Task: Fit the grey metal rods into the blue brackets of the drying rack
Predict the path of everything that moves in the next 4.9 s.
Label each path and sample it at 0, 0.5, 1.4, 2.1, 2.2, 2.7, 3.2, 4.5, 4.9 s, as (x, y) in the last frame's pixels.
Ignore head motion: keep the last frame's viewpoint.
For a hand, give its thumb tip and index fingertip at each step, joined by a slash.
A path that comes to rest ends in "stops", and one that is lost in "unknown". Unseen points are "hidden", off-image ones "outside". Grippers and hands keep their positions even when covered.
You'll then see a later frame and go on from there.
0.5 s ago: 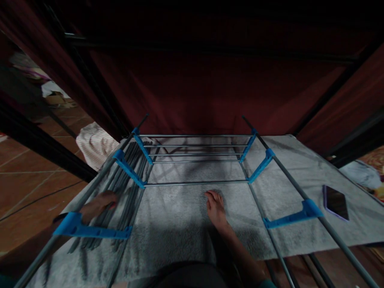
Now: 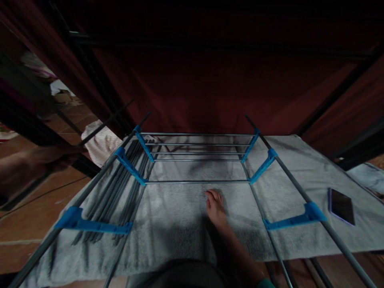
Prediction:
grey metal rod: hidden hidden (196, 180) (190, 198) (192, 198) (203, 198) (207, 197) (198, 194) (196, 195)
right hand: (210, 201)/(204, 193) (210, 200)/(204, 194) (212, 197)/(207, 192) (227, 203)/(225, 199) (231, 200)/(228, 198) (237, 198)/(237, 197) (240, 198)/(239, 196) (239, 194)/(238, 192) (250, 194)/(250, 192)

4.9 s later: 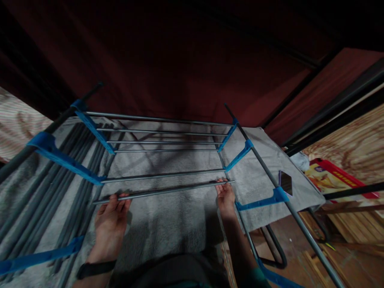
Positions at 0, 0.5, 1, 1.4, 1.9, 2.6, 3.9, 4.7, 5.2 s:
grey metal rod: (172, 190) (171, 191) (171, 192) (171, 192) (171, 191) (176, 187) (203, 174) (213, 174) (208, 176)
left hand: (118, 198)/(114, 202) (118, 198)/(119, 197) (122, 198)/(119, 204) (123, 197)/(121, 204) (128, 198)/(123, 203) (126, 201)/(125, 201) (142, 199)/(146, 202) (153, 209)/(152, 202) (159, 209)/(157, 202)
right hand: (226, 183)/(226, 181) (227, 184)/(227, 182) (226, 184)/(225, 183) (225, 183)/(224, 183) (220, 184)/(221, 184) (220, 178)/(221, 177) (224, 171)/(225, 166) (228, 169)/(228, 164) (216, 173)/(216, 168)

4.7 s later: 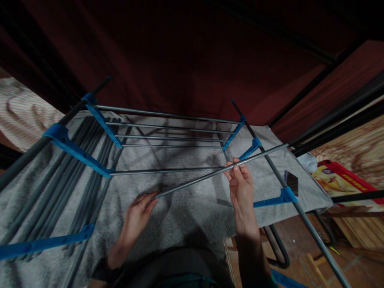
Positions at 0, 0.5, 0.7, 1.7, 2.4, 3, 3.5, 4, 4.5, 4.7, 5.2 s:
grey metal rod: (219, 171) (214, 173) (214, 173) (221, 163) (228, 158) (225, 157) (223, 153) (224, 149) (222, 141) stops
left hand: (160, 203)/(158, 195) (165, 203)/(163, 196) (168, 203)/(166, 197) (180, 205)/(180, 208) (180, 206)/(181, 209) (179, 205)/(178, 213) (178, 204)/(177, 207) (178, 204)/(178, 207) (179, 204)/(180, 206) (179, 205)/(180, 207) (181, 207)/(182, 206)
right hand: (236, 167)/(236, 162) (223, 170)/(222, 165) (223, 170)/(223, 166) (218, 172)/(209, 172) (230, 162)/(221, 160) (224, 163)/(217, 156) (211, 169)/(209, 163) (207, 171)/(206, 163) (194, 183)/(191, 177) (190, 189)/(187, 182) (187, 194)/(185, 186)

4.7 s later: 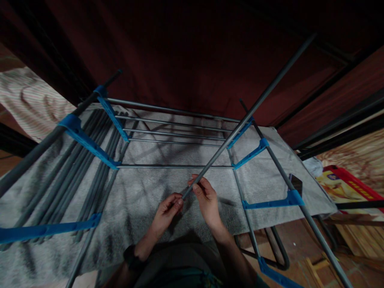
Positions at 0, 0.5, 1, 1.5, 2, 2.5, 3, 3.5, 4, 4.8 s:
grey metal rod: (230, 138) (230, 139) (236, 139) (222, 129) (212, 124) (203, 117) (151, 119) (128, 144) (130, 153) (148, 167)
left hand: (184, 200)/(184, 202) (185, 203)/(186, 202) (183, 204)/(185, 199) (186, 205)/(188, 201) (187, 206)/(191, 201) (185, 197)/(189, 195) (186, 184)/(187, 178) (187, 182)/(187, 177) (180, 175)/(179, 171) (175, 172)/(173, 169)
right hand: (195, 186)/(193, 178) (192, 191)/(190, 182) (197, 186)/(196, 178) (191, 192)/(189, 183) (189, 195)/(187, 186) (193, 195)/(189, 189) (197, 195)/(192, 187) (201, 194)/(195, 185) (210, 192)/(204, 183) (223, 189)/(220, 180)

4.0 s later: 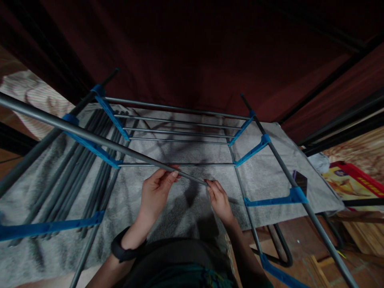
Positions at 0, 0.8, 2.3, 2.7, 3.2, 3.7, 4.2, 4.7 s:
grey metal rod: (129, 152) (147, 166) (170, 176) (170, 177) (168, 178) stops
left hand: (178, 173)/(178, 169) (174, 171)/(172, 168) (119, 171)/(128, 172) (103, 173)/(114, 171) (103, 173)/(110, 178) (104, 173)/(111, 176) (122, 172)/(125, 172) (154, 176)/(151, 175)
right hand: (210, 190)/(204, 180) (224, 186)/(221, 177) (226, 184)/(224, 178) (225, 184)/(223, 178) (223, 183)/(221, 179) (221, 183)/(220, 181) (220, 183)/(219, 180) (218, 183)/(217, 179)

